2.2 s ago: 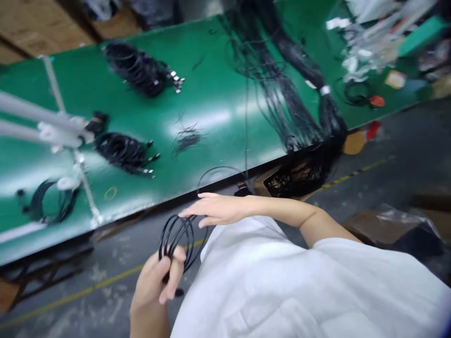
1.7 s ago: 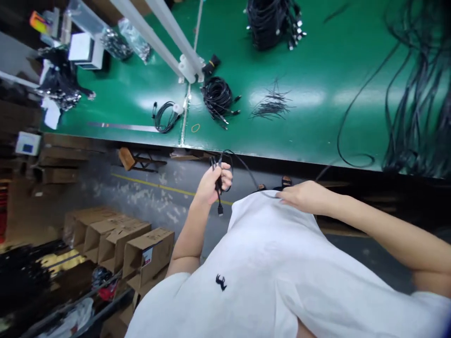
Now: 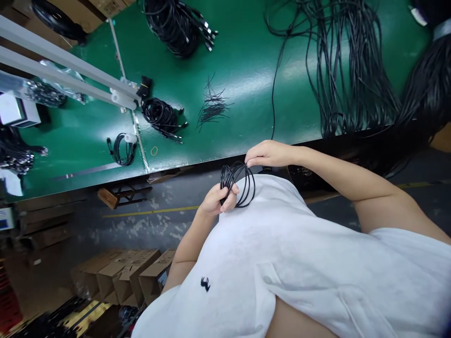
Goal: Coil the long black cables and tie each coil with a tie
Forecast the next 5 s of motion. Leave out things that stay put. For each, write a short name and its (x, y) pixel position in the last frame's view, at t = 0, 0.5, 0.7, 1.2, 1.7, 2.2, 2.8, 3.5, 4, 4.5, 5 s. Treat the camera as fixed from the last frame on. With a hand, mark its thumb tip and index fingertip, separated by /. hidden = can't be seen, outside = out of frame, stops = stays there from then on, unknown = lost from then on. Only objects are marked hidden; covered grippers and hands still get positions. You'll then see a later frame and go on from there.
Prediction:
long black cable with plugs: (237, 184) (199, 175) (229, 184) (202, 179) (234, 179) (235, 184) (209, 179) (210, 182) (202, 168) (202, 160) (201, 161)
thin black twist tie: hidden hidden hidden hidden hidden hidden hidden hidden (239, 111) (241, 109) (248, 130)
left hand: (228, 189)/(237, 194) (204, 176)/(211, 170) (230, 191)/(238, 194) (186, 177)/(197, 167) (242, 189)/(247, 193) (234, 196)/(238, 199) (197, 187)/(207, 194) (209, 190)/(219, 192) (202, 172)/(209, 178) (201, 163)/(209, 170) (201, 166)/(214, 167)
right hand: (247, 162)/(247, 166) (256, 199)/(256, 199) (245, 170)/(248, 174) (278, 165)/(278, 167) (256, 181)/(256, 183) (227, 174)/(224, 174) (209, 169)/(211, 167) (206, 179)/(207, 180) (239, 108)/(242, 109) (242, 106)/(242, 107) (248, 133)/(247, 133)

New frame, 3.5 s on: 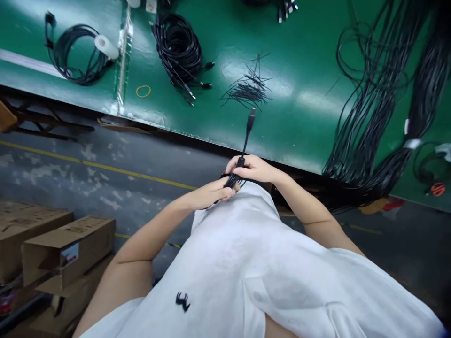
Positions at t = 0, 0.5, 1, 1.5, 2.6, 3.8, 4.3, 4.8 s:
long black cable with plugs: (235, 177) (222, 153) (226, 144) (226, 146) (220, 159) (234, 158) (237, 142) (244, 149)
thin black twist tie: hidden (264, 108) (268, 108) (274, 136) hidden hidden hidden hidden
left hand: (236, 188)/(237, 191) (223, 159)/(224, 168) (226, 150)/(229, 160) (229, 154)/(236, 159) (225, 159)/(225, 161) (223, 148)/(230, 148) (229, 143)/(235, 139) (245, 158)/(248, 149)
right hand: (234, 174)/(227, 172) (267, 106)/(267, 108) (270, 106)/(269, 107) (274, 139)/(271, 138) (223, 165)/(216, 168) (226, 148)/(224, 152) (235, 123)/(233, 130) (246, 134)/(246, 136)

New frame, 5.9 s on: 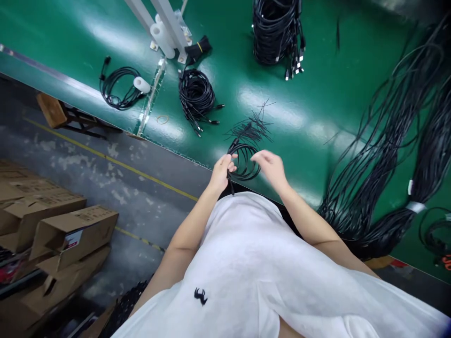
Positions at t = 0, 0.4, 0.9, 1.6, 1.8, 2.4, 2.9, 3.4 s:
long black cable with plugs: (243, 161) (239, 156) (191, 88) (196, 86) stops
left hand: (232, 153)/(238, 158) (226, 143)/(228, 148) (187, 84)/(196, 100) (258, 171)/(258, 166) (263, 177)/(264, 174) (294, 203)/(295, 199) (264, 214)/(266, 211) (244, 217)/(246, 214)
right hand: (252, 157)/(251, 160) (251, 147)/(250, 149) (255, 185)/(253, 183) (329, 201)/(325, 198) (354, 194)/(357, 191) (362, 212)/(352, 212) (323, 215)/(322, 210) (327, 205)/(329, 204)

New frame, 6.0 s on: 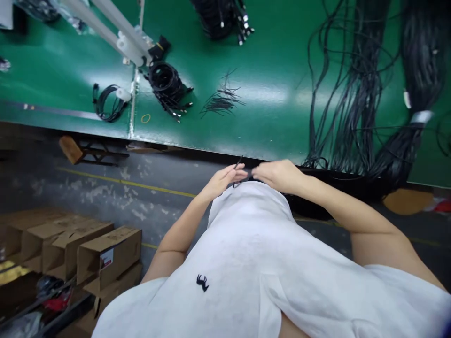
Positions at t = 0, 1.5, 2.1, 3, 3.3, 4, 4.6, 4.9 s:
long black cable with plugs: (241, 174) (224, 174) (231, 171) (244, 184) (207, 161) (248, 179) (188, 158) (232, 163)
left hand: (234, 168)/(241, 166) (217, 155)/(224, 155) (217, 162)/(222, 170) (239, 180)/(242, 189) (185, 148)/(196, 143) (243, 169)/(247, 176) (168, 153)/(171, 140) (234, 173)/(239, 174)
right hand: (258, 177)/(256, 177) (258, 192)/(258, 194) (278, 148)/(273, 150) (269, 156)/(264, 161) (284, 167)/(283, 172) (286, 150)/(283, 156) (283, 183)/(277, 184) (255, 170)/(253, 177)

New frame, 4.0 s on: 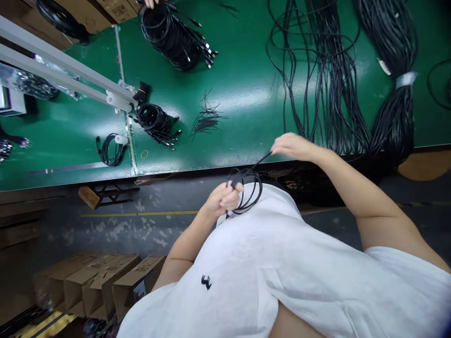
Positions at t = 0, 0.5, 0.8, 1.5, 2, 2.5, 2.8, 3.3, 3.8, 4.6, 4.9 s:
long black cable with plugs: (245, 190) (184, 185) (223, 181) (208, 184) (240, 184) (215, 177) (238, 183) (241, 187) (242, 188) (249, 192) (253, 185)
left hand: (235, 183)/(241, 188) (165, 186)/(165, 173) (228, 189)/(234, 188) (193, 179)/(199, 172) (236, 195)/(244, 198) (220, 177)/(227, 173) (247, 189)/(253, 196) (237, 192)/(244, 198) (247, 197)/(246, 206) (243, 180)/(253, 193) (250, 182)/(257, 188)
right hand: (274, 152)/(274, 157) (280, 184)/(276, 185) (243, 183)/(245, 188) (277, 172)/(280, 178) (258, 166)/(262, 170) (266, 197)/(268, 198) (249, 186)/(256, 186) (253, 176)/(250, 174) (241, 177)/(239, 181) (242, 181)/(243, 179) (249, 177)/(250, 179)

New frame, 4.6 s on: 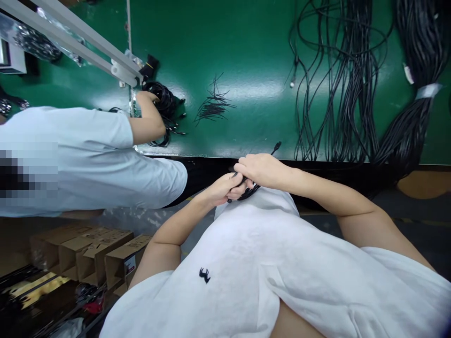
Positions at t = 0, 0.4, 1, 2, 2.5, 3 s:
long black cable with plugs: (247, 186) (251, 179) (225, 171) (206, 146) (208, 131) (198, 146)
thin black twist tie: hidden hidden hidden (233, 112) (231, 140) (201, 153)
left hand: (243, 172)/(250, 187) (249, 175)/(255, 183) (217, 159)/(219, 168) (202, 147)/(208, 155) (208, 136)/(214, 143) (194, 155)/(199, 148)
right hand: (241, 173)/(242, 172) (248, 171)/(249, 173) (219, 162)/(220, 161) (235, 110)/(235, 112) (228, 135)/(231, 137) (195, 155)/(201, 155)

